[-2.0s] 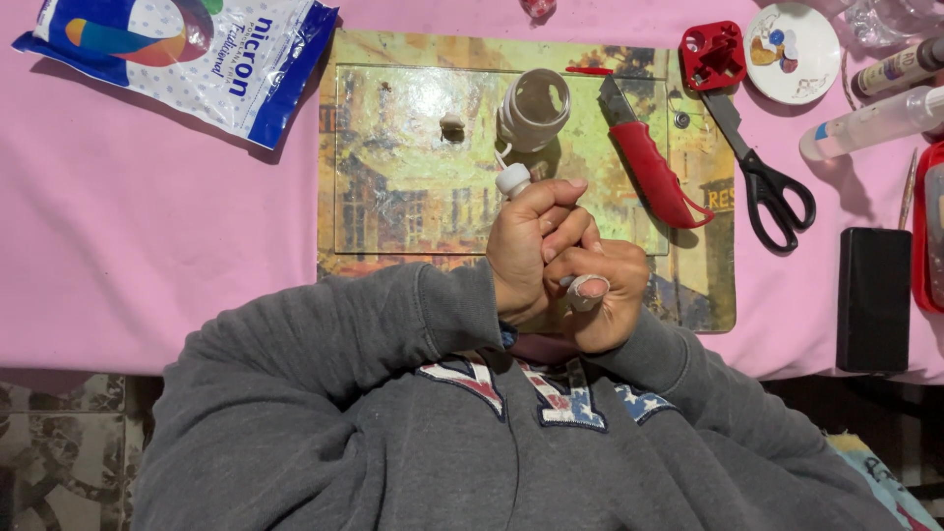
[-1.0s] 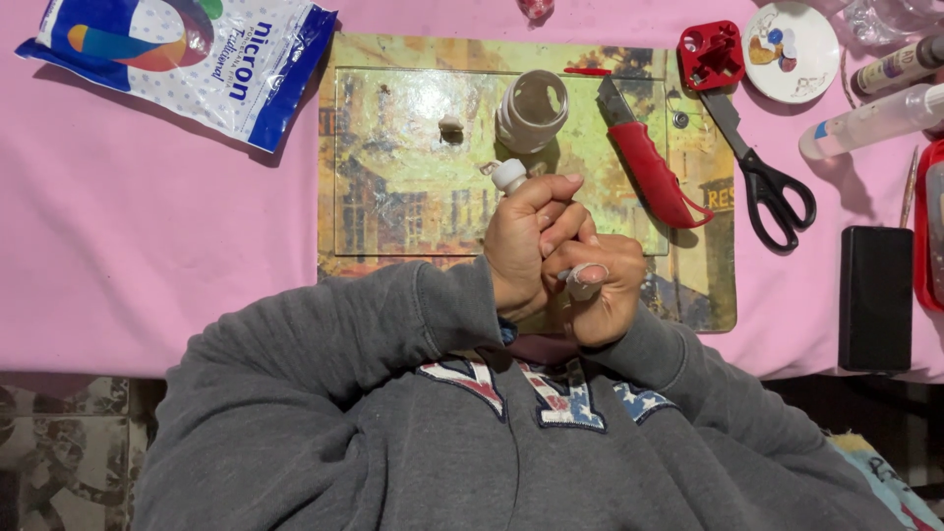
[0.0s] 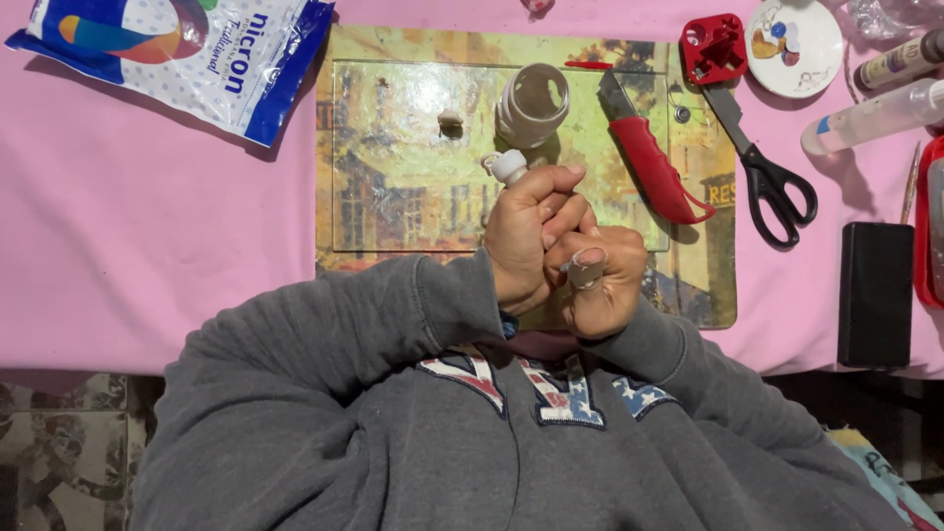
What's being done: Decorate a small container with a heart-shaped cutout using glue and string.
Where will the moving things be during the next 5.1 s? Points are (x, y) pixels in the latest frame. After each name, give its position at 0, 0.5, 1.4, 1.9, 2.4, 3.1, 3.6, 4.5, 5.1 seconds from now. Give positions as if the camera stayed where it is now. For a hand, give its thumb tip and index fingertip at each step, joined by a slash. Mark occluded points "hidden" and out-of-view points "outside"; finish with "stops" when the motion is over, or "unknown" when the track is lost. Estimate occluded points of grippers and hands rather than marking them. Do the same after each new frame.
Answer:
white plastic syringe extruder: (513, 174) (517, 171) (625, 231) (624, 233) (727, 93) (692, 89) stops
thin white clay string: (488, 161) (493, 158) (531, 195) (529, 207) (491, 188) (525, 189) (547, 217) (555, 230) (572, 220)
left hand: (574, 172)/(539, 215) (578, 169)/(541, 215) (535, 228)/(529, 166) (530, 215)/(534, 198) (492, 177)/(510, 157) (528, 187)/(531, 175) (523, 208)/(523, 196) (571, 251)/(578, 208) (574, 230)/(573, 238)
right hand: (604, 253)/(561, 292) (615, 254)/(563, 292) (766, 193)/(676, 273) (756, 190)/(674, 268) (714, 125)/(708, 166) (648, 155)/(626, 117) (567, 242)/(575, 220) (576, 232)/(576, 214) (584, 222)/(576, 224)

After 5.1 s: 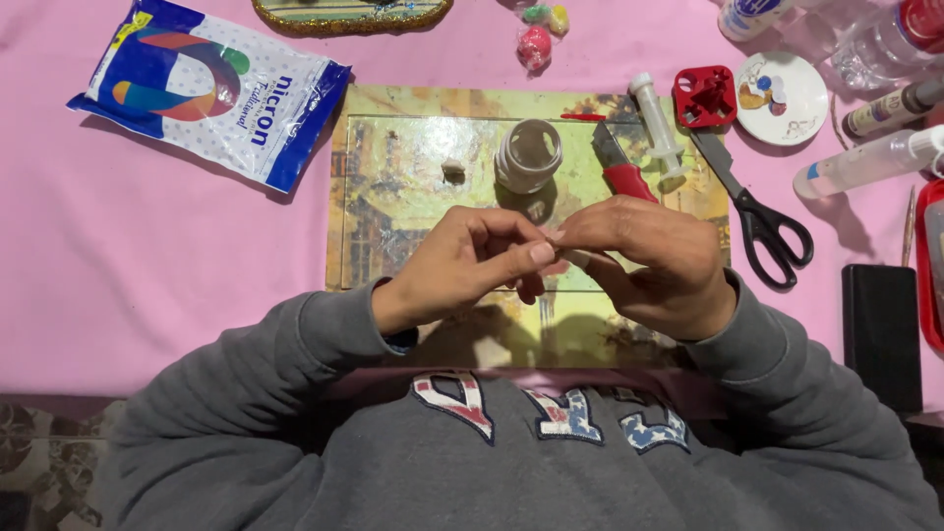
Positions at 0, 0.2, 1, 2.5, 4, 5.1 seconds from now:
thin white clay string: (552, 242) (554, 240) (544, 229) (552, 215) (543, 209) (514, 218)
left hand: (554, 251)/(557, 259) (542, 245)/(545, 259) (518, 243)/(527, 245) (499, 215)/(507, 208) (491, 213)/(501, 213) (478, 216)/(485, 206)
right hand: (562, 243)/(551, 245) (566, 245)/(560, 238) (568, 225)/(572, 206) (589, 194)/(607, 239) (596, 194)/(585, 212) (556, 205)/(584, 242)

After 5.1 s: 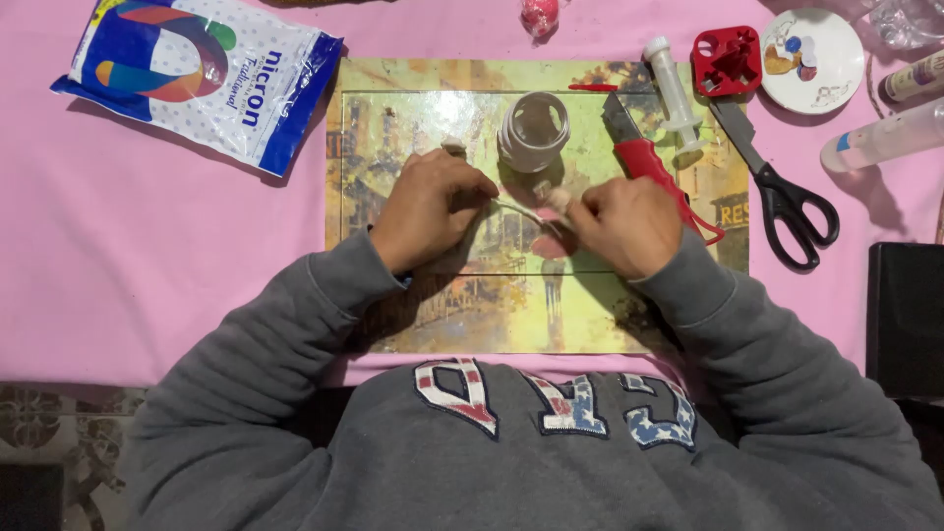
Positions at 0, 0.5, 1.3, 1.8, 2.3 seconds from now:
right hand: (561, 195)/(590, 232) (535, 219)/(541, 213) (562, 193)/(558, 195) (538, 201)/(568, 215) (604, 169)/(623, 189)

